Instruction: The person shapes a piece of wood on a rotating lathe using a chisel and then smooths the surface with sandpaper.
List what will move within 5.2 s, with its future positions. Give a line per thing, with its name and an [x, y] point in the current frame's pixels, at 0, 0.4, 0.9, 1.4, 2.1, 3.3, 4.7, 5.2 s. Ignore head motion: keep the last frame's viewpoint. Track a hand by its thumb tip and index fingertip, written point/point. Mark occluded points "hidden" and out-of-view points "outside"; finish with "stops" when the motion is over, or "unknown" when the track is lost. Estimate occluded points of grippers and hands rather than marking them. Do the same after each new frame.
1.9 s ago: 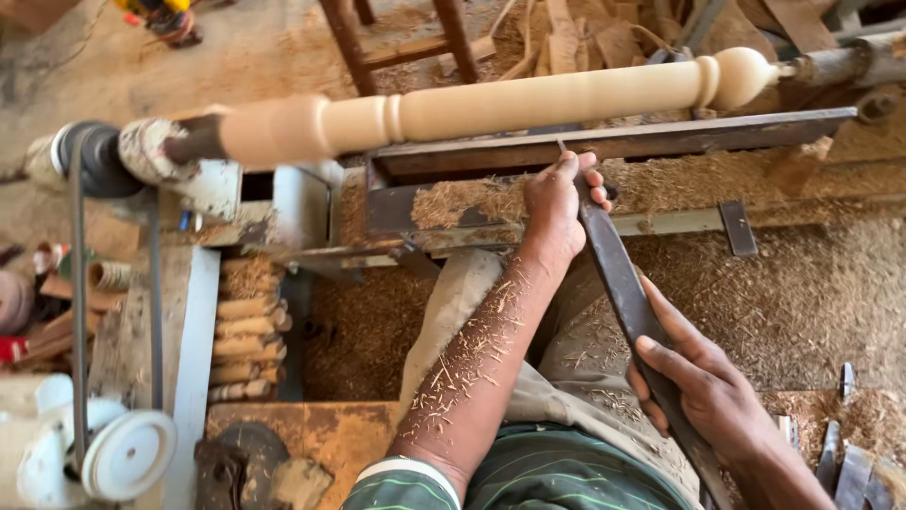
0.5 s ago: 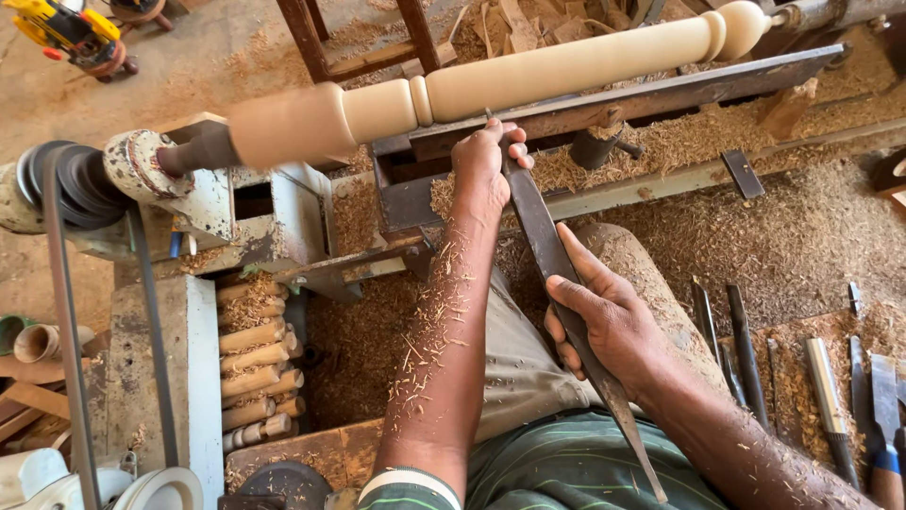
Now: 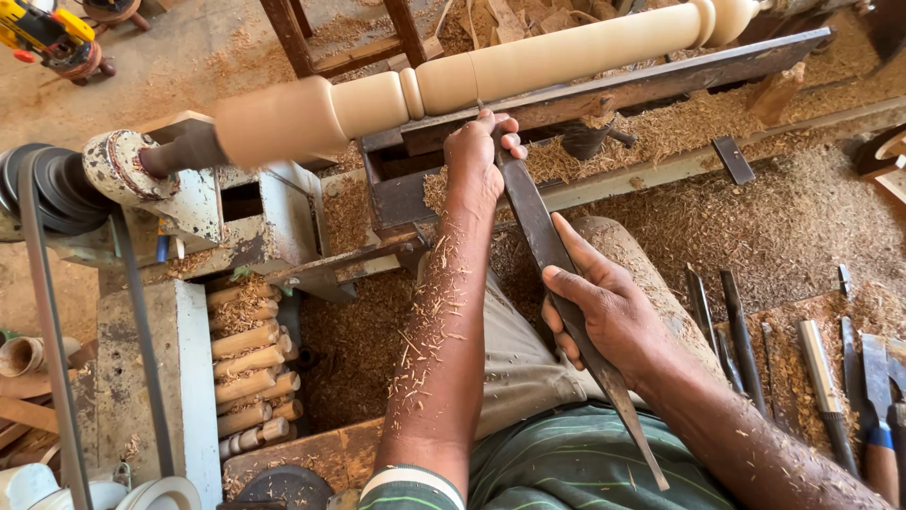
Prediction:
long dark steel chisel: [558, 276] [563, 276] [565, 279] [588, 276] [725, 256] [717, 245] [642, 268] [642, 266]
left hand: [485, 108]/[502, 116] [493, 106]/[507, 113] [489, 109]/[506, 118] [505, 111]/[520, 117] [629, 85]/[650, 90] [620, 83]/[630, 90] [554, 98]/[576, 105] [557, 96]/[576, 104]
right hand: [552, 274]/[558, 218] [558, 275]/[564, 218] [561, 274]/[566, 218] [588, 269]/[589, 216] [751, 240]/[740, 186] [753, 224]/[737, 179] [660, 260]/[652, 204] [652, 252]/[652, 201]

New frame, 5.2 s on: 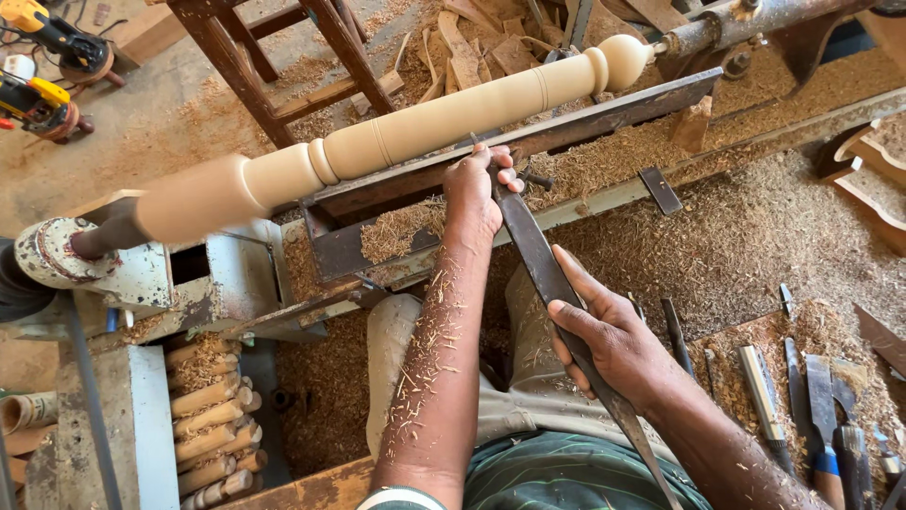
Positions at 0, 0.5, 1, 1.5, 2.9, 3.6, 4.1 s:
long dark steel chisel: [562, 307] [565, 303] [561, 309] [562, 307] [572, 306] [623, 310] [739, 402]
left hand: [479, 141]/[498, 148] [481, 140]/[495, 147] [480, 144]/[494, 148] [480, 145]/[490, 149] [486, 140]/[506, 148] [521, 154]/[523, 156] [357, 109]/[356, 149]
right hand: [549, 305]/[557, 249] [553, 301]/[561, 246] [548, 307]/[557, 248] [544, 304]/[554, 249] [558, 303]/[568, 250] [624, 333]/[625, 284] [745, 448]/[765, 442]

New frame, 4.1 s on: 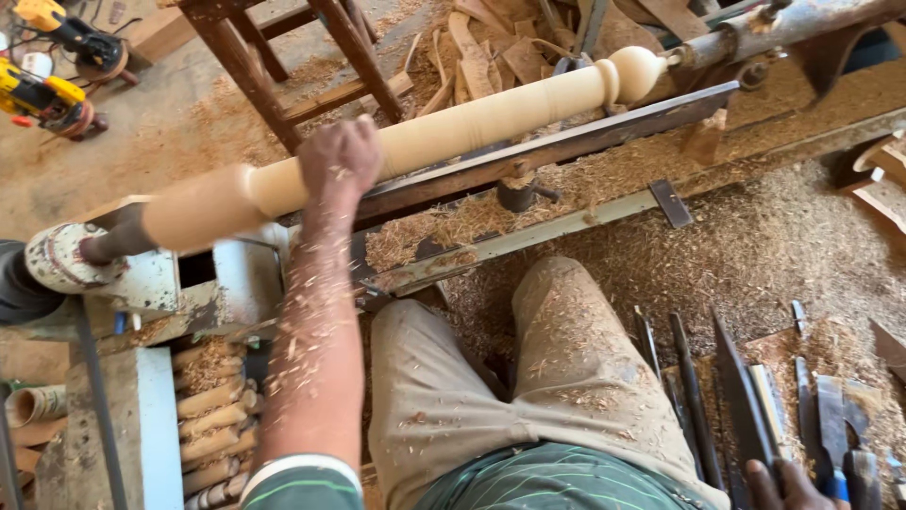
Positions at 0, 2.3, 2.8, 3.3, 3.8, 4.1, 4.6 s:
long dark steel chisel: [747, 418] hidden hidden hidden hidden hidden [706, 357]
small reddish sandpaper piece: hidden hidden hidden outside [345, 373] [411, 117] hidden
left hand: [364, 116]/[363, 156] outside outside outside [333, 378]/[348, 361] [402, 126]/[409, 140] [385, 74]/[380, 115]

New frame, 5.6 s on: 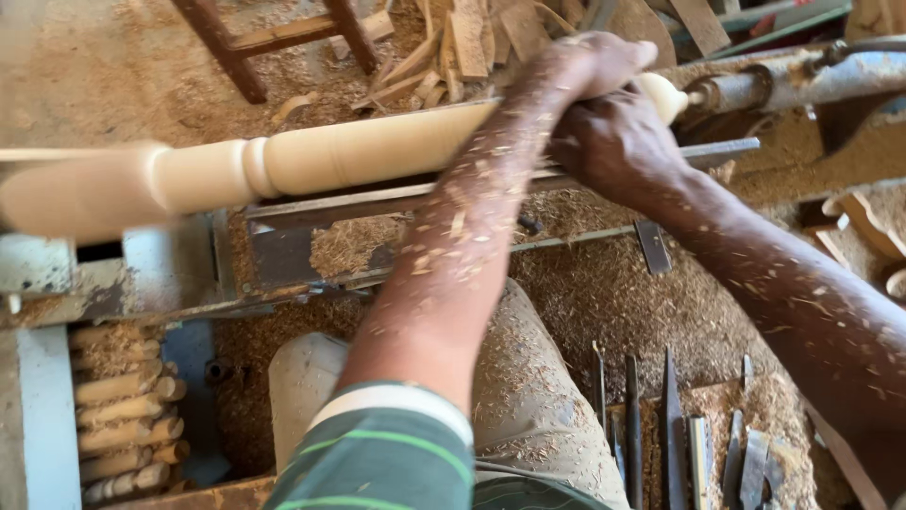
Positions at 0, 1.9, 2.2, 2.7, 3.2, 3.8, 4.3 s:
small reddish sandpaper piece: hidden hidden hidden [542, 130] [464, 126] hidden hidden
left hand: [649, 48]/[626, 67] [320, 7]/[314, 7] [332, 74]/[326, 142] [342, 112]/[334, 139] [339, 111]/[337, 124] [362, 39]/[359, 85] [587, 61]/[565, 79]
right hand: [552, 143]/[551, 135] [295, 172]/[306, 150] [339, 180]/[342, 132] [520, 155]/[535, 89] [449, 159]/[456, 122] [294, 164]/[292, 158] [496, 154]/[499, 158]

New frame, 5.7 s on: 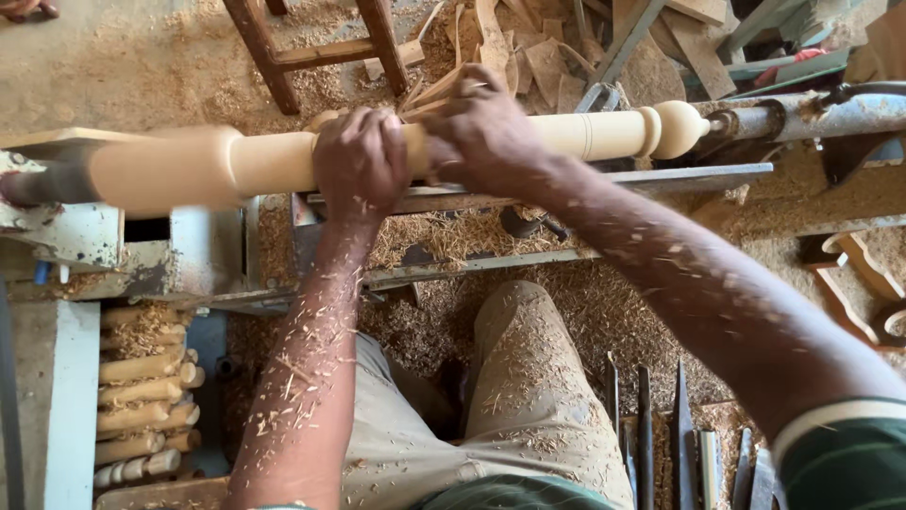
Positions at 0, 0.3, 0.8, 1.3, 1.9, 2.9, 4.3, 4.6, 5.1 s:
small reddish sandpaper piece: [436, 150] [503, 148] [615, 141] [584, 135] [376, 133] [335, 122] [337, 124] [309, 122] [293, 127]
left hand: [389, 115]/[385, 118] [396, 120]/[393, 127] [393, 124]/[385, 133] [400, 116]/[390, 117] [426, 347]/[420, 344] [423, 333]/[418, 344] stops
right hand: [433, 177]/[424, 131] [491, 175]/[484, 128] [597, 172]/[595, 118] [565, 169]/[565, 115] [360, 158]/[368, 135] [325, 150]/[325, 129] [334, 168]/[321, 99] [308, 164]/[301, 103] [295, 172]/[281, 103]

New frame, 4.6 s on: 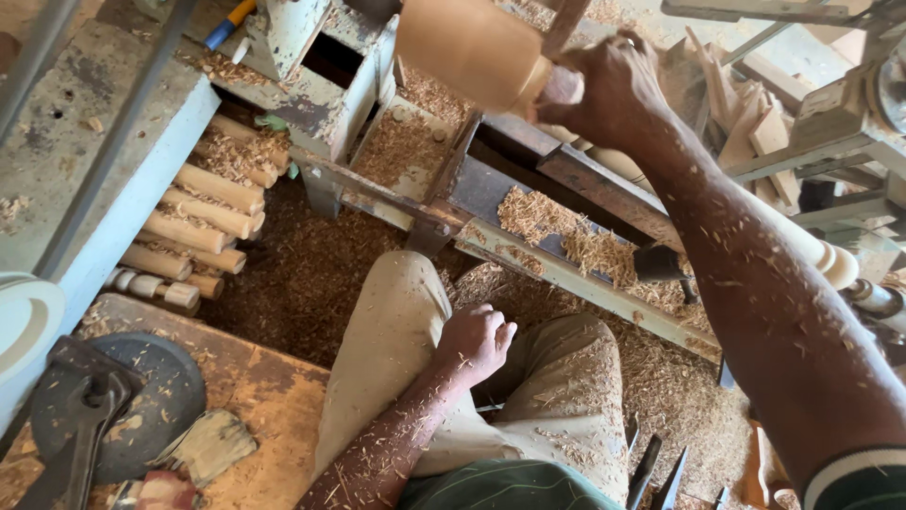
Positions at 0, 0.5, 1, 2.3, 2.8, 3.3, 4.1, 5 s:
small reddish sandpaper piece: [561, 88] [553, 84] [585, 106] [585, 104] [611, 120] [621, 135] [739, 239] [825, 287]
left hand: [512, 325]/[498, 332] [513, 324]/[496, 332] [513, 325]/[495, 335] [510, 325]/[492, 332] [512, 321]/[494, 328] [513, 319]/[495, 328] [645, 137]/[621, 155] [634, 139]/[610, 152]
right hand: [537, 121]/[557, 67] [527, 122]/[552, 57] [557, 138]/[583, 81] [554, 125]/[584, 63] [593, 145]/[590, 109] [606, 158]/[609, 125] [714, 253]/[740, 206] [796, 298]/[812, 252]

